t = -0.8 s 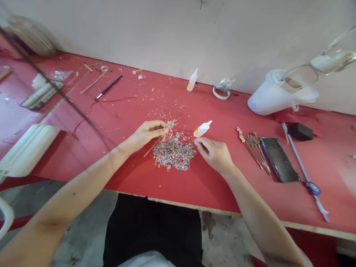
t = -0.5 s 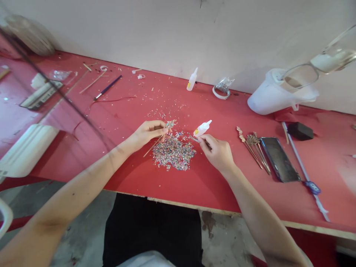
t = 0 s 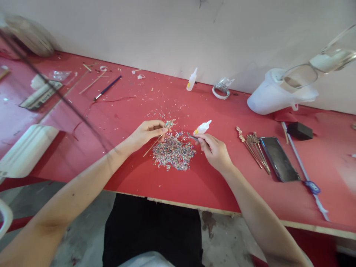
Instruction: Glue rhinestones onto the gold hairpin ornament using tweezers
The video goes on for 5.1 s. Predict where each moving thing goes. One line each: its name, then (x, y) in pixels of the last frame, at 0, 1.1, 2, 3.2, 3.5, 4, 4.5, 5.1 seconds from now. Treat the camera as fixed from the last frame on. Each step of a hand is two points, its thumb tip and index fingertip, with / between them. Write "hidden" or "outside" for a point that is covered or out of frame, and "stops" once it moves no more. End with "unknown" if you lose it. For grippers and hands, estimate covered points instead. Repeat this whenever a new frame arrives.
metal tweezers: (199, 139) (201, 147) (202, 147) (198, 149) (202, 146) (198, 155) (198, 153) (191, 153)
right hand: (200, 140)/(193, 137) (195, 148)/(197, 150) (197, 147)/(198, 149) (193, 149)/(194, 150) (196, 147)/(197, 147) (194, 156)/(196, 158) (193, 155)/(194, 157) (190, 155)/(188, 155)

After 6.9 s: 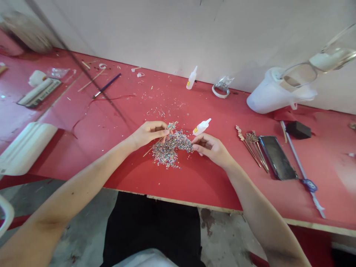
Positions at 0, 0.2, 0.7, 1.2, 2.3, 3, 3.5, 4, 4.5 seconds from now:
gold hairpin ornament: (161, 138) (161, 138) (159, 142) (158, 144) (155, 147) (157, 149) (158, 148) (157, 151) (156, 146)
metal tweezers: (199, 144) (200, 143) (198, 143) (194, 144) (188, 150) stops
left hand: (170, 132)/(169, 136) (170, 132)/(169, 136) (171, 135)/(169, 139) (170, 136)/(169, 140) (170, 141)/(166, 144) (171, 143)/(167, 148) (172, 141)/(168, 145) (172, 146)/(166, 150) (170, 138)/(168, 142)
right hand: (193, 146)/(194, 144) (195, 145)/(195, 144) (192, 144)/(191, 143) (189, 145)/(186, 142) (182, 151)/(182, 152) (184, 153)/(182, 153) (187, 153)/(183, 152) (189, 149)/(183, 147) (184, 152)/(181, 151)

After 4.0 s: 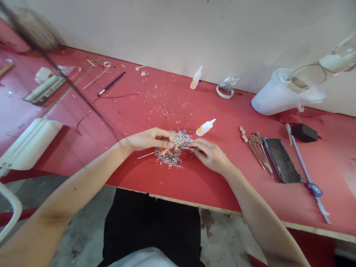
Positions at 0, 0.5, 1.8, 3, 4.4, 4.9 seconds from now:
gold hairpin ornament: (160, 150) (160, 145) (161, 147) (162, 138) stops
metal tweezers: (191, 148) (191, 150) (188, 152) (190, 149) (180, 150) (180, 149)
left hand: (175, 146)/(170, 149) (174, 138)/(172, 141) (176, 140)/(171, 144) (172, 131)/(172, 134) stops
right hand: (192, 149)/(186, 147) (187, 152)/(184, 151) (186, 153)/(181, 152) (187, 150)/(184, 149) (177, 151)/(174, 150) (177, 150)/(174, 149)

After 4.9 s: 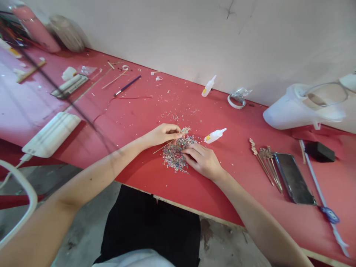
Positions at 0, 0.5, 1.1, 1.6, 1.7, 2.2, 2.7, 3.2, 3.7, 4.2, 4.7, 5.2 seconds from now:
gold hairpin ornament: (172, 140) (172, 141) (171, 141) (171, 143) (171, 145) (174, 149) (173, 151) stops
metal tweezers: (188, 154) (189, 155) (196, 148) (200, 144) stops
left hand: (183, 135)/(181, 140) (183, 135)/(181, 140) (183, 136)/(180, 140) (183, 139)/(180, 142) (183, 140)/(181, 143) (185, 143)/(183, 143) (185, 146)/(184, 146) stops
right hand: (185, 155)/(182, 153) (186, 155)/(182, 153) (191, 149)/(190, 149) (198, 144)/(196, 144) (199, 144)/(197, 144) (200, 144)/(197, 145) (197, 146)/(196, 147) stops

